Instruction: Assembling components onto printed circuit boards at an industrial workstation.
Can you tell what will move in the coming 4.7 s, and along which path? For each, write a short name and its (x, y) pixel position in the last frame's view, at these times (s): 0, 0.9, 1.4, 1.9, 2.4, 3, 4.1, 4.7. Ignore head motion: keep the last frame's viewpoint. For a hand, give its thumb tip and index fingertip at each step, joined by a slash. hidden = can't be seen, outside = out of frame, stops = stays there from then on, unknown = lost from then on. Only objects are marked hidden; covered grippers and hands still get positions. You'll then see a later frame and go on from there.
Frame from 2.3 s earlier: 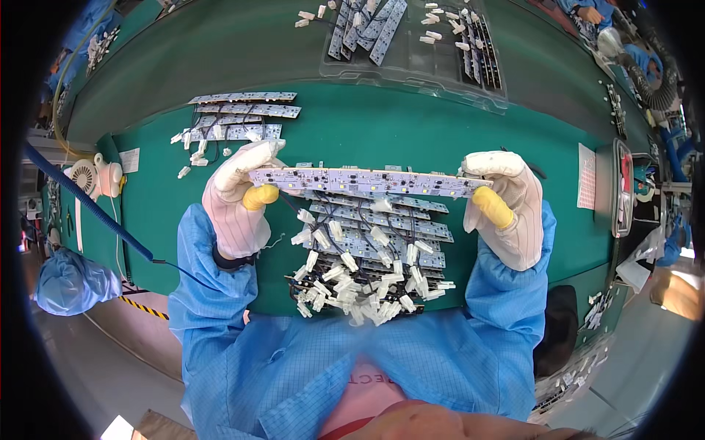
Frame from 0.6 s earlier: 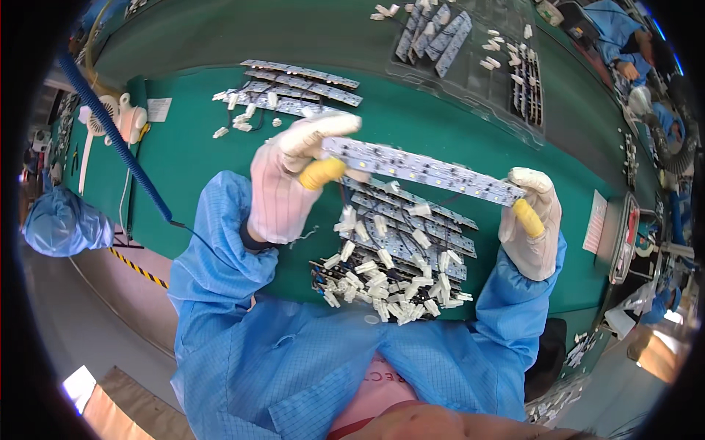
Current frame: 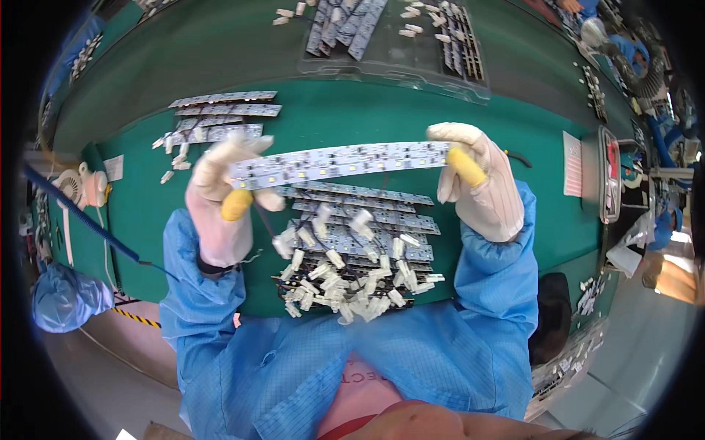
LED circuit board with wired connectors: (342, 162) (354, 159) (244, 75) (238, 86) hidden hidden hidden hidden
small bunch of LED circuit boards: (222, 117) (222, 117) (222, 117) (226, 118) (171, 45) (133, 67) stops
LED circuit board with wired connectors: hidden hidden hidden hidden hidden hidden (342, 230) (377, 154)
left hand: (242, 194)/(248, 142) (246, 154)/(264, 138) (175, 71)/(182, 64) (224, 165)/(213, 93) (177, 64)/(161, 62) (272, 135)/(285, 111) (296, 212)/(318, 182) (208, 160)/(246, 94)
right hand: (449, 158)/(431, 141) (464, 152)/(444, 159) (441, 181)/(430, 148) (454, 167)/(440, 154) (451, 173)/(438, 168) (425, 211)/(413, 190) (428, 201)/(401, 169) (478, 159)/(454, 150)

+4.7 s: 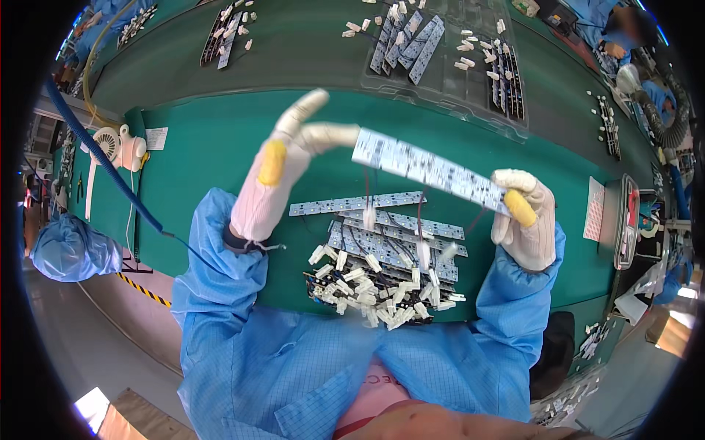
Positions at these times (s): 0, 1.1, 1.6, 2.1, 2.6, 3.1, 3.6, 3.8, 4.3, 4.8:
LED circuit board with wired connectors: (432, 170) (407, 190) (401, 190) (397, 185) (401, 203) (394, 202) (398, 193) (400, 192) (408, 183) (399, 181)
cutting pliers with yellow and black handles: (533, 191) (533, 191) (533, 191) (533, 191) (449, 203) (422, 199) (542, 197) (539, 203) stops
left hand: (282, 145)/(315, 94) (342, 214)/(343, 167) (326, 201)/(325, 153) (306, 178)/(314, 150) (346, 204)/(346, 172) (346, 205)/(347, 172) (340, 194)/(344, 159) (337, 193)/(343, 159) (345, 208)/(345, 163) (320, 194)/(325, 147)
right hand: (515, 189)/(494, 178) (512, 198)/(500, 173) (502, 209)/(496, 181) (511, 218)/(557, 176) (447, 235)/(483, 185) (436, 226)/(460, 182) (540, 212)/(562, 201) (526, 214)/(557, 183) (501, 180)/(484, 159) (500, 193)/(488, 169)

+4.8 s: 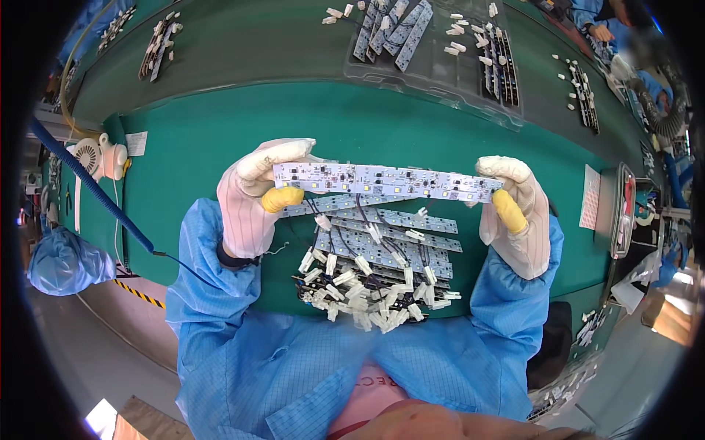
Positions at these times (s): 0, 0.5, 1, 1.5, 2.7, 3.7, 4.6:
LED circuit board with wired connectors: (388, 181) (389, 192) (384, 184) (372, 180) (385, 170) (393, 170) (382, 168)
left hand: (302, 200)/(305, 146) (303, 233)/(308, 173) (301, 198)/(302, 148) (295, 156)/(294, 127) (302, 172)/(297, 130) (302, 167)/(315, 155) (277, 151)/(286, 124)
right hand: (498, 191)/(484, 164) (497, 191)/(483, 166) (499, 201)/(484, 167) (510, 219)/(475, 179) (493, 192)/(480, 162) (516, 204)/(480, 175) (472, 215)/(464, 166)

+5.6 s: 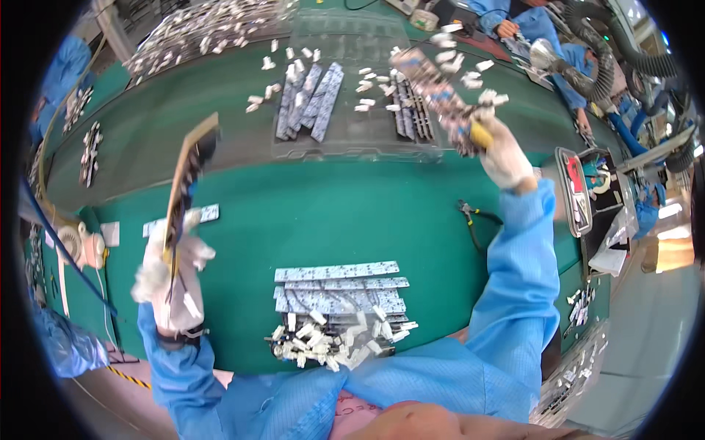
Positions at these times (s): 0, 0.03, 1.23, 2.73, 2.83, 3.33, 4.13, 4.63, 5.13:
LED circuit board with wired connectors: (185, 187) (184, 179) (347, 240) (325, 249) (325, 249) (332, 243) (316, 248) stops
bunch of LED circuit boards: (441, 99) (426, 112) (341, 260) stops
left hand: (173, 252)/(193, 219) (169, 244)/(191, 210) (291, 279)/(281, 237) (256, 260)/(250, 223) (256, 257)/(250, 222) (244, 229)/(250, 214) (260, 278)/(252, 228) (254, 256)/(251, 218) (253, 256)/(248, 215)
right hand: (471, 138)/(462, 123) (464, 154)/(453, 138) (423, 212)/(409, 199) (415, 245)/(406, 223) (413, 246)/(405, 224) (420, 258)/(397, 227) (416, 232)/(403, 211) (420, 230)/(404, 211) (416, 239)/(407, 216)

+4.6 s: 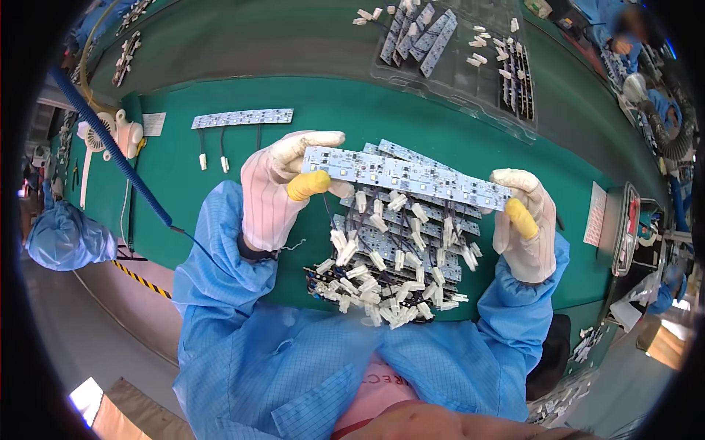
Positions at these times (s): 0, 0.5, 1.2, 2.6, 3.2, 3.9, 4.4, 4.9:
LED circuit board with wired connectors: (408, 177) (407, 180) (393, 177) (413, 177) (248, 105) stops
LED circuit board with wired connectors: hidden hidden hidden hidden hidden (445, 196) (422, 186) (416, 187)
left hand: (331, 178)/(334, 135) (330, 177)/(333, 130) (310, 146)/(307, 115) (310, 150)/(325, 142) (189, 108)/(200, 94) (353, 187)/(382, 138) (348, 205)/(351, 157) (338, 195)/(339, 147)
right hand: (517, 202)/(498, 178) (509, 211)/(500, 184) (506, 214)/(488, 183) (522, 192)/(488, 191) (500, 195)/(501, 154) (516, 195)/(519, 181) (523, 189)/(508, 166) (517, 206)/(508, 182)

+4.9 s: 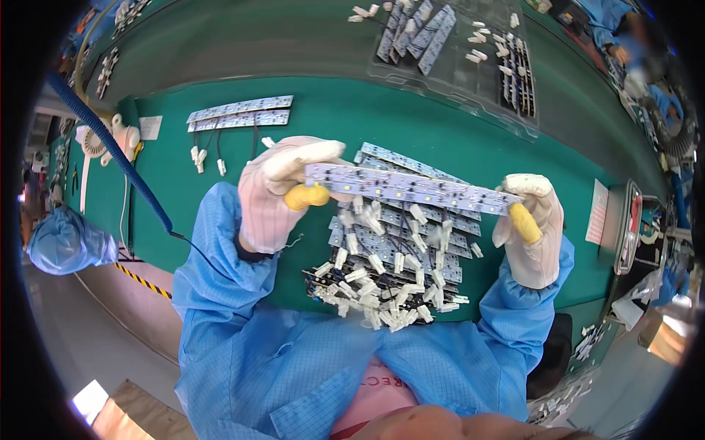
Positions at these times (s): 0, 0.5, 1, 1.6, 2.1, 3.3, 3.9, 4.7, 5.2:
LED circuit board with wired connectors: (413, 188) (393, 189) (392, 187) (395, 184) (403, 183) (390, 175) (409, 179) (394, 173) (247, 96)
left hand: (333, 197)/(334, 147) (308, 174)/(315, 133) (302, 154)/(316, 127) (306, 167)/(313, 127) (326, 197)/(332, 146) (301, 144)/(308, 118) (319, 155)/(327, 149) (303, 149)/(329, 129) (201, 93)/(199, 80)
right hand: (518, 206)/(509, 181) (506, 219)/(495, 191) (504, 228)/(493, 194) (508, 218)/(493, 187) (507, 197)/(493, 177) (501, 215)/(483, 182) (515, 203)/(489, 193) (492, 215)/(478, 172) (469, 193)/(474, 178)

